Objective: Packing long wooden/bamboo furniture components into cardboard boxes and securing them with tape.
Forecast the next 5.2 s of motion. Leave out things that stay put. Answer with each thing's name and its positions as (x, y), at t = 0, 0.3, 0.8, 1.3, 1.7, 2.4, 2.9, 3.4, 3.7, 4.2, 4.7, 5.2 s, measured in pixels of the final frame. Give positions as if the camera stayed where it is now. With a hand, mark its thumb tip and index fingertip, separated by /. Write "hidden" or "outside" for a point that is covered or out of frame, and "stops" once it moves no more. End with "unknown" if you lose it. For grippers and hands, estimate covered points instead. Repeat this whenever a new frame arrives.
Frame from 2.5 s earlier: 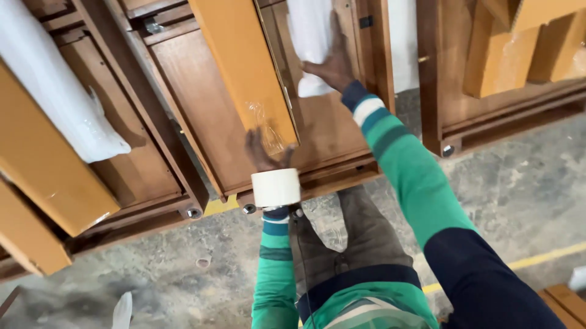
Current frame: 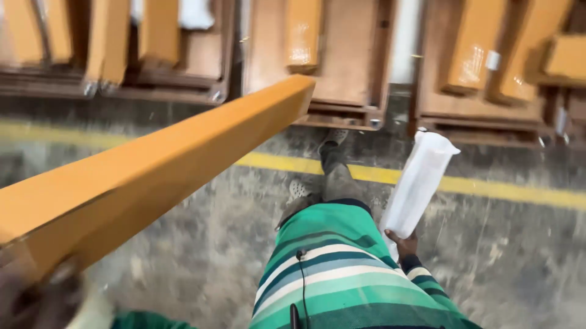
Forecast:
long cardboard box: (156, 174) (192, 210) (235, 198) (228, 195) (231, 189) (226, 183) (208, 192) (197, 199) (202, 201) (203, 207) (211, 201) (226, 193)
long white-wrapped furniture part: (417, 187) (373, 172) (315, 193) (321, 191) (314, 171) (300, 132) (221, 158) (205, 197) (219, 200) (211, 214) (217, 208) (238, 208)
roll of packing tape: (92, 309) (170, 274) (248, 219) (252, 205) (264, 195) (261, 187) (237, 197) (225, 222) (218, 232) (206, 243) (193, 244) (226, 248)
left hand: (68, 253)/(56, 236) (194, 221)/(190, 219) (256, 190)/(251, 193) (255, 175)/(237, 168) (267, 175)/(250, 154) (258, 163)/(240, 147) (238, 174)/(217, 158) (222, 195)/(203, 184) (216, 204)/(200, 196) (206, 214)/(196, 209) (192, 219)/(195, 220) (225, 221)/(226, 224)
right hand: (386, 230)/(402, 220) (372, 217)/(386, 199) (343, 225)/(339, 188) (338, 206)/(311, 174) (332, 184)/(302, 151) (264, 163)/(251, 145) (229, 140)/(212, 131) (192, 185)/(186, 177) (225, 198)/(226, 184) (217, 213)/(217, 195) (241, 202)/(239, 190) (258, 198)/(249, 179)

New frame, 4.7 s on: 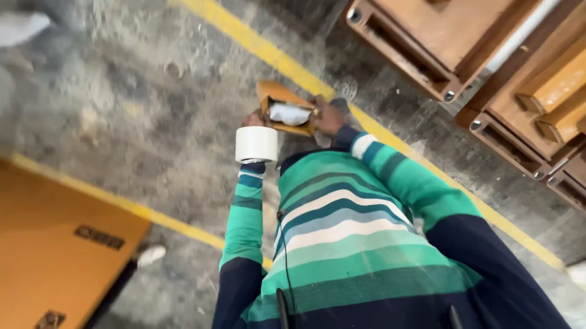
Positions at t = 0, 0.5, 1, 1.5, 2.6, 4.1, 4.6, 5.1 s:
long cardboard box: (286, 102) (306, 101) (305, 84) (311, 90) (308, 79) (307, 71) (303, 66) (301, 82)
long white-wrapped furniture part: (289, 113) (314, 126) (309, 98) hidden hidden hidden hidden hidden
roll of packing tape: (256, 144) (290, 163) (288, 136) (300, 147) (285, 117) (279, 96) (278, 105) (285, 120)
left hand: (267, 116)/(265, 118) (300, 135)/(296, 137) (301, 117)/(299, 116) (329, 118)/(311, 99) (308, 84)/(293, 68) (293, 69)/(289, 52) (301, 89)/(292, 49) (315, 110)/(283, 67)
right hand: (311, 118)/(312, 104) (335, 123)/(337, 99) (329, 104)/(332, 83) (321, 110)/(333, 95) (320, 83)/(321, 72) (318, 81)/(302, 42) (312, 79)/(304, 53) (317, 80)/(321, 76)

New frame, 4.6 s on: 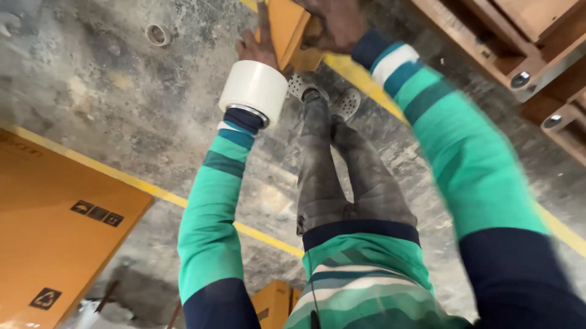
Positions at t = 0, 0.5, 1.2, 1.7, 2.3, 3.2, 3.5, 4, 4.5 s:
long cardboard box: (288, 32) (294, 53) (301, 45) (308, 47) (293, 42) (297, 81) (297, 94) (270, 74) (266, 78)
roll of packing tape: (254, 91) (256, 117) (258, 121) (263, 131) (273, 118) (276, 72) (285, 67) (295, 90) (290, 88)
left hand: (289, 65)/(267, 4) (306, 99)/(254, 36) (284, 87)/(255, 40) (308, 107)/(264, 53) (303, 82)/(269, 32) (284, 62)/(289, 45) (274, 99)/(262, 85) (288, 88)/(282, 85) (275, 88)/(276, 84)
right hand: (303, 51)/(287, 10) (323, 46)/(330, 39) (320, 53)/(324, 40) (368, 174)/(375, 167) (310, 47)/(304, 37) (287, 104)/(296, 48) (294, 102)/(302, 49) (301, 124)/(300, 75) (297, 122)/(295, 70)

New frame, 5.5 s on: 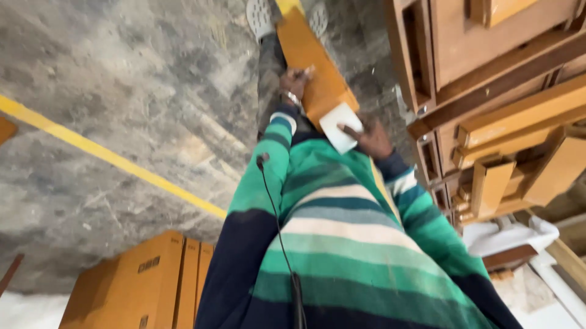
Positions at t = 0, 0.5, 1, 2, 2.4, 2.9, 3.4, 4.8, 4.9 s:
long cardboard box: (316, 69) (318, 64) (314, 71) (336, 45) (336, 49) (353, 70) (319, 55) (358, 68) (357, 67)
roll of packing tape: (342, 127) (343, 123) (341, 135) (352, 82) (347, 70) (355, 86) (340, 85) (359, 71) (356, 70)
left hand: (311, 73)/(308, 77) (320, 73)/(304, 51) (331, 66)/(323, 48) (301, 66)/(302, 30) (310, 68)/(301, 31) (347, 86)/(356, 62) (330, 62)/(328, 55) (306, 114)/(308, 107) (313, 83)/(302, 66)
right hand: (340, 128)/(344, 122) (341, 126)/(351, 121) (342, 142)/(351, 135) (356, 77)/(355, 79) (343, 78)/(348, 69) (346, 91)/(356, 72) (339, 71)/(343, 60) (337, 99)/(337, 87) (338, 96)/(337, 88)

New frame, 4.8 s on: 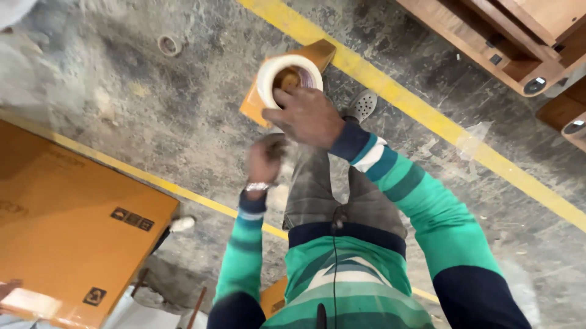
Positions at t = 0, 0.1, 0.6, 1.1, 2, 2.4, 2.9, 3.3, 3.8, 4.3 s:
long cardboard box: (286, 80) (279, 80) (305, 63) (304, 81) (307, 83) (421, 228) hidden hidden outside outside
roll of packing tape: (289, 82) (286, 83) (322, 94) (321, 96) (382, 147) (432, 185) (465, 190) (504, 205) (482, 211) outside
left hand: (279, 148)/(284, 139) (242, 118)/(233, 104) (268, 86)/(271, 63) (262, 98)/(289, 100) (278, 127)/(243, 101) (384, 236)/(440, 190) unknown
right hand: (276, 124)/(266, 112) (278, 121)/(268, 112) (322, 95)/(320, 98) (319, 90)/(318, 94) (392, 134)/(395, 133) (448, 170)/(457, 167) (488, 179)/(485, 176) (549, 194)/(541, 190) (499, 206)/(496, 202) outside

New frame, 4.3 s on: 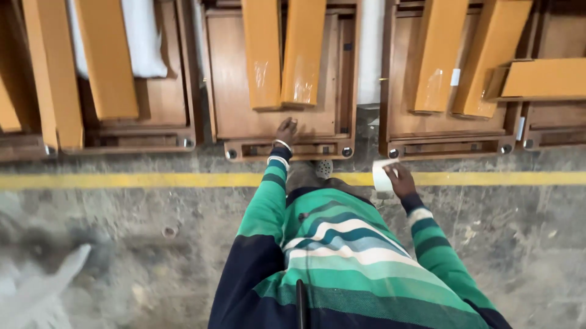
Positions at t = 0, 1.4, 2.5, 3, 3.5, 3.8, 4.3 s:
roll of packing tape: (385, 176) (96, 264) outside outside (88, 266) (83, 259) (60, 273)
long cardboard box: (106, 57) (106, 57) outside outside (74, 224) (85, 213) (90, 215)
left hand: (294, 116)/(293, 113) (49, 243)/(55, 225) outside (7, 251)/outside (69, 232)/(74, 222) (73, 227)/(76, 217) (70, 238)/(55, 227)
right hand: (386, 168)/(385, 167) (98, 248)/(102, 236) (59, 195)/(61, 153) (4, 224)/outside (76, 227)/(65, 203) (92, 204)/(78, 192) (126, 189)/(130, 177)

